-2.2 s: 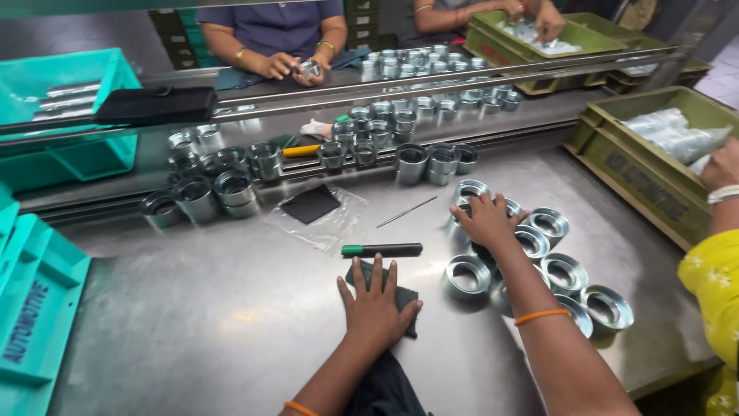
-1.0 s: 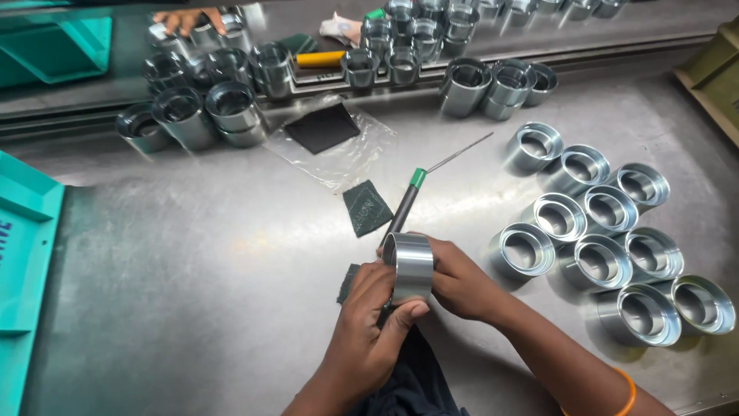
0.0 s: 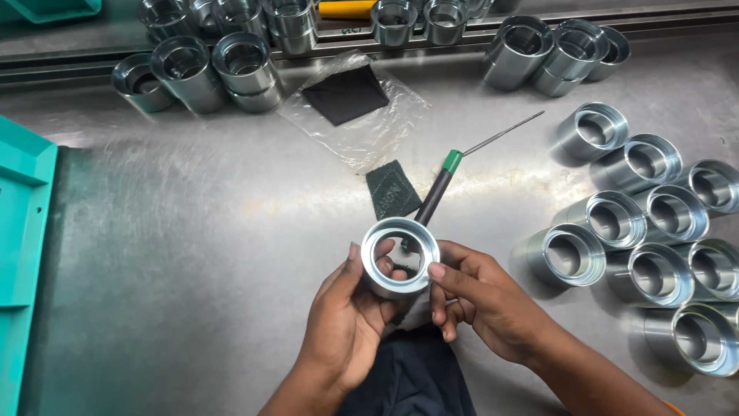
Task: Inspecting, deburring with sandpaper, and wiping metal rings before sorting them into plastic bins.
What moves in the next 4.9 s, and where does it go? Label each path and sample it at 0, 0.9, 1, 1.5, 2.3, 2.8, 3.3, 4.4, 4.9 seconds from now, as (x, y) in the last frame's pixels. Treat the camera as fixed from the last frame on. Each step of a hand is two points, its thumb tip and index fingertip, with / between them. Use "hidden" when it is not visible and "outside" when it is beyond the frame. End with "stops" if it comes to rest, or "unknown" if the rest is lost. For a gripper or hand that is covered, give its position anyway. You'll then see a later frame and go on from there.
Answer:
shiny metal ring: (400, 257) (377, 308) (374, 308) (281, 299) (146, 286) stops
shiny metal ring: (568, 255) (568, 255) (568, 255) (568, 255) (416, 287) (440, 301) (425, 302) (382, 311) (302, 295)
shiny metal ring: (610, 220) (610, 220) (610, 220) (610, 220) (610, 220) (610, 220) (610, 220) (610, 220) (581, 203)
left hand: (357, 251)/(396, 251) (369, 288)/(348, 210) (377, 299)/(337, 199) (267, 264)/(228, 200) (415, 286)/(426, 283) (455, 357)/(445, 322) (437, 333)/(438, 308) (351, 267)/(351, 233) (303, 275)/(273, 209)
right hand: (432, 269)/(410, 260) (475, 377)/(406, 351) (459, 322)/(422, 329) (462, 238)/(469, 208) (447, 270)/(418, 240) (430, 287)/(414, 253) (424, 296)/(416, 249) (445, 388)/(394, 329) (534, 214)/(544, 177)

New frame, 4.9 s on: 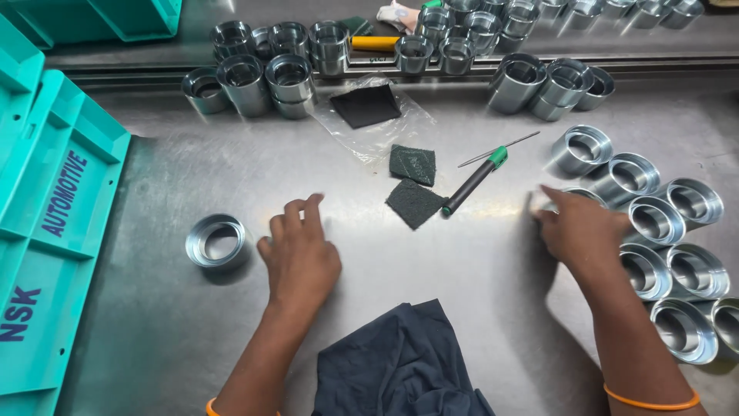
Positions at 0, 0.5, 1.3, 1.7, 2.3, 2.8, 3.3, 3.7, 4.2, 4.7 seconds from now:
shiny metal ring: (313, 280) (225, 281) stops
shiny metal ring: (578, 205) (458, 265) (447, 275) (418, 252) (403, 291) (351, 238) (276, 244) stops
shiny metal ring: (628, 178) (628, 178) (628, 178) (628, 178) (628, 178) (655, 183) (528, 201) (467, 277) (466, 276) (459, 273)
left hand: (338, 251)/(319, 191) (464, 301)/(461, 288) (459, 303)/(459, 288) (375, 237)/(416, 246) (383, 235)/(410, 236) (388, 253)/(365, 185) (371, 244)/(363, 216) (469, 313)/(459, 304) (474, 333)/(466, 306) (466, 309)/(465, 293)
right hand: (539, 216)/(547, 186) (458, 262)/(438, 236) (451, 272)/(432, 240) (441, 270)/(430, 243) (451, 359)/(399, 305) (551, 193)/(603, 158) (516, 215)/(520, 179) (449, 275)/(435, 246) (452, 285)/(436, 253) (448, 282)/(424, 253)

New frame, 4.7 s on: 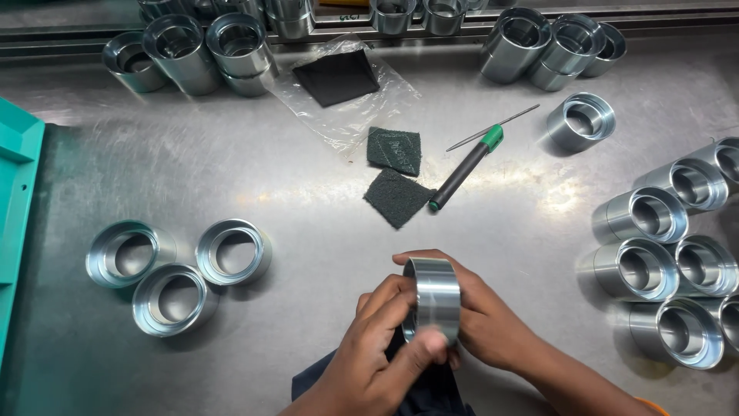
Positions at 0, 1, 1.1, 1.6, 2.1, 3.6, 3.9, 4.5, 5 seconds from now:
shiny metal ring: (432, 302) (395, 326) (403, 329) (453, 385) (400, 298) (364, 286) (371, 299) (303, 288) (247, 237)
shiny metal ring: (581, 121) (581, 121) (581, 121) (581, 121) (581, 121) (581, 121) (581, 121) (571, 130) (542, 166)
left hand: (442, 337)/(442, 307) (440, 358)/(425, 315) (439, 366)/(423, 318) outside/(468, 378) (406, 335)/(429, 322) (310, 248)/(372, 233) (307, 247)/(384, 238) (357, 296)/(289, 214) (283, 234)/(252, 195)
right hand: (423, 292)/(396, 256) (417, 288)/(392, 260) (416, 295)/(396, 238) (398, 247)/(388, 278) (435, 246)/(383, 261) (392, 323)/(386, 266) (402, 342)/(385, 282) (513, 181)/(564, 137) (523, 184)/(538, 176)

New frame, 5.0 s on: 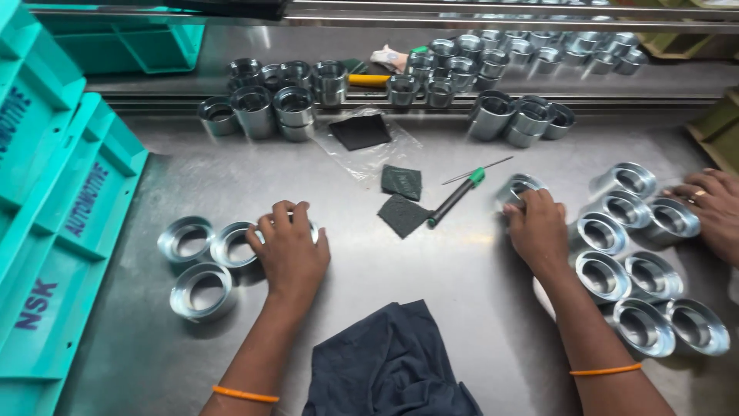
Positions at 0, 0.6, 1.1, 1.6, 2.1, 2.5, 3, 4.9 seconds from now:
shiny metal ring: (520, 192) (430, 251) (429, 244) (407, 241) (383, 254) (388, 264) (352, 241) (301, 243)
left hand: (327, 235)/(308, 205) (440, 285)/(435, 273) (443, 290)/(438, 274) (381, 245)/(404, 250) (343, 239)/(392, 240) (370, 237)/(381, 231) (377, 254)/(361, 204) (324, 247)/(291, 222)
right hand: (507, 207)/(519, 201) (427, 255)/(411, 237) (422, 261)/(410, 240) (424, 257)/(410, 254) (405, 308)/(398, 278) (416, 336)/(381, 296) (441, 315)/(412, 336) outside

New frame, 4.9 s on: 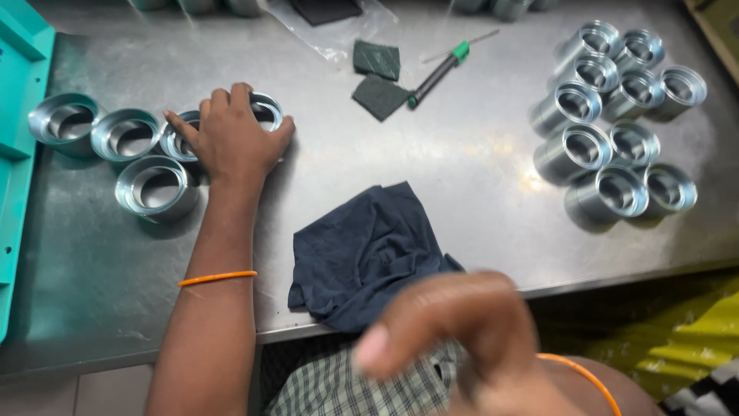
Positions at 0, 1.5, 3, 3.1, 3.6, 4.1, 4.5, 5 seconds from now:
shiny metal ring: (260, 116) (231, 65) stops
shiny metal ring: (576, 151) (575, 143) (402, 106) (401, 115) (411, 124) (382, 119) (361, 123) (356, 123)
left hand: (288, 123)/(246, 94) (430, 196)/(420, 151) (404, 110)/(405, 104) (407, 122)/(407, 115) (414, 133)/(412, 132) (354, 103)/(382, 111) (308, 87)/(361, 85) (321, 68)/(341, 71)
right hand: outside/(366, 409) (536, 143)/(545, 139) (398, 107)/(386, 84) (400, 104)/(392, 72) (398, 104)/(386, 82) (398, 103)/(381, 105) (379, 146)/(373, 112) (397, 177)/(354, 152)

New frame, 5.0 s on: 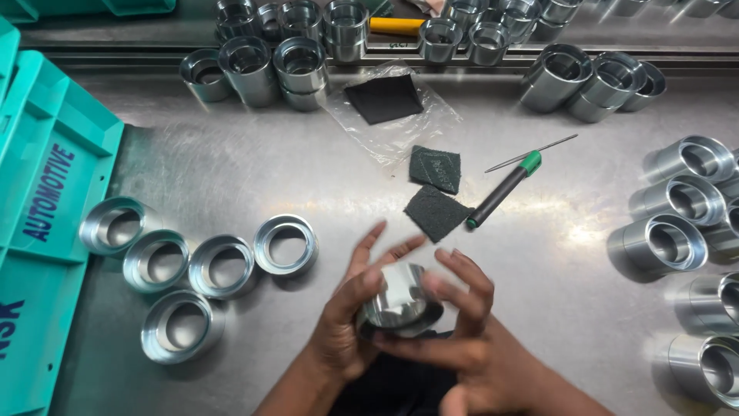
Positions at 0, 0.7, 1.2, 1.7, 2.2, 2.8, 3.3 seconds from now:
shiny metal ring: (401, 298) (350, 260) (281, 236) (277, 244) stops
shiny metal ring: (663, 244) (669, 251) (560, 254) (478, 302) (464, 295) (421, 263) (403, 293)
left hand: (371, 265)/(389, 227) (385, 275)/(369, 203) (320, 250)/(303, 221) (467, 323)/(463, 304) (472, 337)/(465, 306) (381, 261)/(418, 261) (345, 254)/(418, 244)
right hand: (448, 414)/(395, 336) (610, 223)/(656, 208) (538, 239)/(532, 207) (463, 280)/(452, 252) (448, 293)/(436, 259) (453, 283)/(434, 270) (440, 334)/(434, 299)

